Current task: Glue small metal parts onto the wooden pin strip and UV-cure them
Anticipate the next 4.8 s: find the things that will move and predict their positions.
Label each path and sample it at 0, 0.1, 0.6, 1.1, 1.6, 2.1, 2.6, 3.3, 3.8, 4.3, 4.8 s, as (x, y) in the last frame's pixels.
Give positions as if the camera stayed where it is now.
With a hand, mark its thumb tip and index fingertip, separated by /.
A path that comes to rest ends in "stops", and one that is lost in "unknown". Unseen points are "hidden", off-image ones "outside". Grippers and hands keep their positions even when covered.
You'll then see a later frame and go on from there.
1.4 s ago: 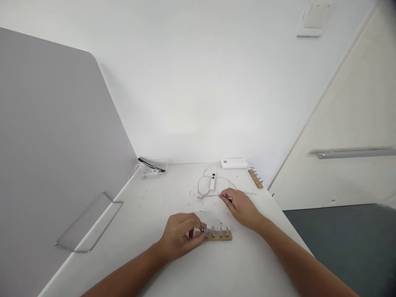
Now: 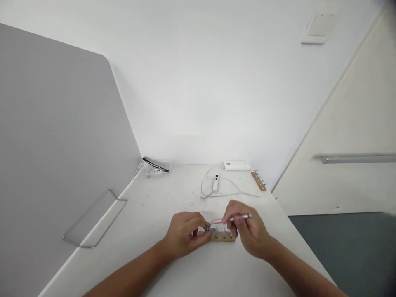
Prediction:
pink metal pen tool: (231, 219) (229, 232) (233, 236) (231, 235) (234, 233) (230, 237) (234, 244) (233, 231) (237, 225) (239, 228) (241, 229)
small metal stand with blue-grey nail tip: (210, 229) (208, 229) (210, 228) (210, 230) (210, 230) (210, 230) (210, 230) (209, 228) (204, 219) (197, 228) (190, 233)
left hand: (208, 230)/(208, 229) (209, 230)/(208, 230) (209, 231)/(208, 229) (209, 231)/(208, 229) (208, 229)/(209, 230) (209, 230)/(209, 230) (209, 230)/(209, 230) (211, 232)/(205, 234) (208, 223)/(204, 223) (197, 234)/(201, 229) (192, 238)/(191, 232)
right hand: (232, 219)/(222, 221) (229, 231)/(219, 235) (227, 237)/(221, 245) (225, 236)/(220, 246) (227, 232)/(224, 247) (226, 232)/(222, 246) (230, 238)/(225, 253) (235, 217)/(229, 237) (242, 215)/(231, 230) (244, 217)/(232, 233) (245, 219)/(234, 234)

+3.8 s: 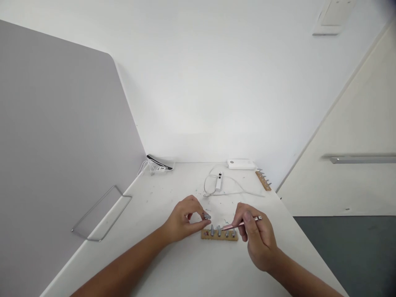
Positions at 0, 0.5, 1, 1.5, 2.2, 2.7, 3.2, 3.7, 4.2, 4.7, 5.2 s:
pink metal pen tool: (240, 224) (242, 227) (244, 228) (243, 227) (245, 223) (245, 225) (245, 224) (246, 227) (246, 228) (245, 232) (243, 230)
small metal stand with blue-grey nail tip: (207, 217) (199, 225) (192, 230) (192, 234) (195, 235) (201, 235) (205, 235) (206, 234) stops
left hand: (210, 221)/(206, 220) (200, 231)/(203, 226) (194, 235)/(194, 229) (191, 244)/(194, 233) (195, 244)/(202, 232) (202, 241)/(208, 232) (206, 242)/(211, 232) (208, 244)/(210, 234) stops
right hand: (245, 214)/(234, 229) (247, 217)/(234, 232) (248, 218)/(237, 233) (247, 218)/(237, 232) (249, 214)/(238, 227) (248, 215)/(238, 229) (247, 217)/(237, 230) (246, 219)/(239, 233) (245, 222)/(240, 236) (241, 228)/(238, 238) (239, 224)/(237, 235)

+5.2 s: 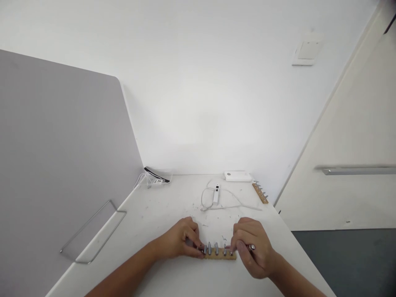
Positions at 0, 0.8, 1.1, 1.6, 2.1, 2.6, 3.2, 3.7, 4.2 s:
left hand: (206, 266)/(207, 252) (205, 270)/(205, 252) (205, 269)/(206, 252) (206, 261)/(206, 253) (206, 256)/(206, 253) (204, 264)/(207, 252) (204, 259)/(203, 251) (205, 258)/(206, 251) (203, 256)/(204, 252)

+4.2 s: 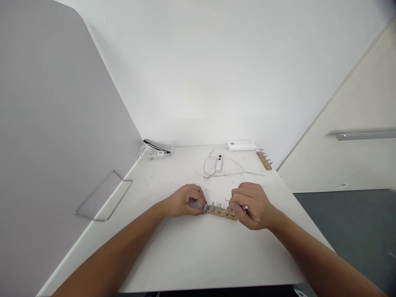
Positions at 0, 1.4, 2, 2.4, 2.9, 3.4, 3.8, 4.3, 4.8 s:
left hand: (205, 214)/(206, 211) (206, 208)/(208, 206) (207, 207)/(207, 205) (206, 205)/(206, 205) (205, 208)/(204, 208) (206, 207)/(207, 206) (206, 208)/(207, 206) (210, 213)/(212, 189) (211, 211)/(212, 190)

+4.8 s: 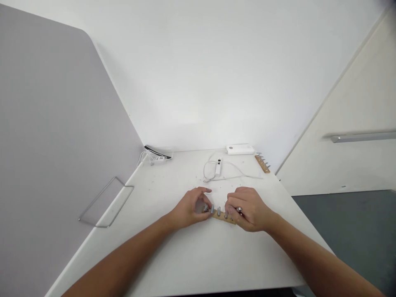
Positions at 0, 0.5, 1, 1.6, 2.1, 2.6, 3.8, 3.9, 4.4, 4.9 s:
pink metal pen tool: (235, 209) (235, 210) (234, 210) (233, 208) (232, 208) (227, 214) (225, 213) (226, 211) (216, 227) (218, 226)
small metal stand with blue-grey nail tip: (212, 210) (213, 210) (213, 209) (214, 211) (214, 210) (213, 209) (207, 199) (206, 198) (209, 215) (209, 211)
left hand: (212, 215)/(212, 194) (212, 215)/(212, 196) (212, 214)/(212, 208) (213, 215)/(212, 204) (213, 214)/(211, 204) (213, 214)/(211, 201) (204, 202)/(201, 194) (203, 201)/(199, 198) (203, 214)/(198, 219) (208, 213)/(203, 209)
right hand: (229, 208)/(233, 215) (228, 209)/(232, 216) (227, 210)/(232, 216) (227, 208)/(232, 215) (226, 209)/(231, 216) (223, 212)/(226, 220) (220, 215)/(220, 217) (220, 213)/(216, 213) (212, 224)/(212, 226) (212, 221)/(215, 226)

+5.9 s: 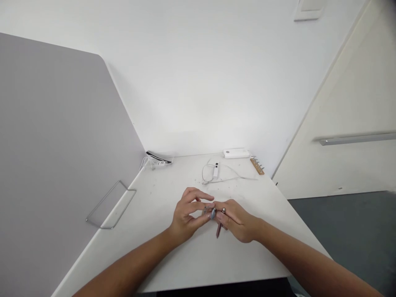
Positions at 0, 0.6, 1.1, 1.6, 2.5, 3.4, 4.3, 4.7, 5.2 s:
pink metal pen tool: (220, 224) (219, 223) (220, 227) (224, 215) (234, 208) (230, 207) (242, 185) (228, 189) (211, 203)
small metal stand with blue-grey nail tip: (213, 214) (212, 208) (210, 210) (219, 198) (227, 194) (223, 194) (240, 171) (229, 175) (211, 193)
left hand: (212, 212)/(214, 209) (211, 208)/(213, 209) (211, 212)/(212, 212) (202, 193)/(200, 185) (180, 200)/(199, 195) (192, 191)/(193, 190) (196, 189)/(201, 178) (200, 193)/(202, 177) (207, 198)/(212, 191)
right hand: (217, 214)/(218, 223) (215, 208)/(219, 222) (214, 208)/(213, 220) (222, 196)/(220, 207) (231, 195)/(228, 203) (228, 194)/(225, 203) (242, 170)/(236, 179) (230, 176)/(227, 190) (214, 191)/(213, 206)

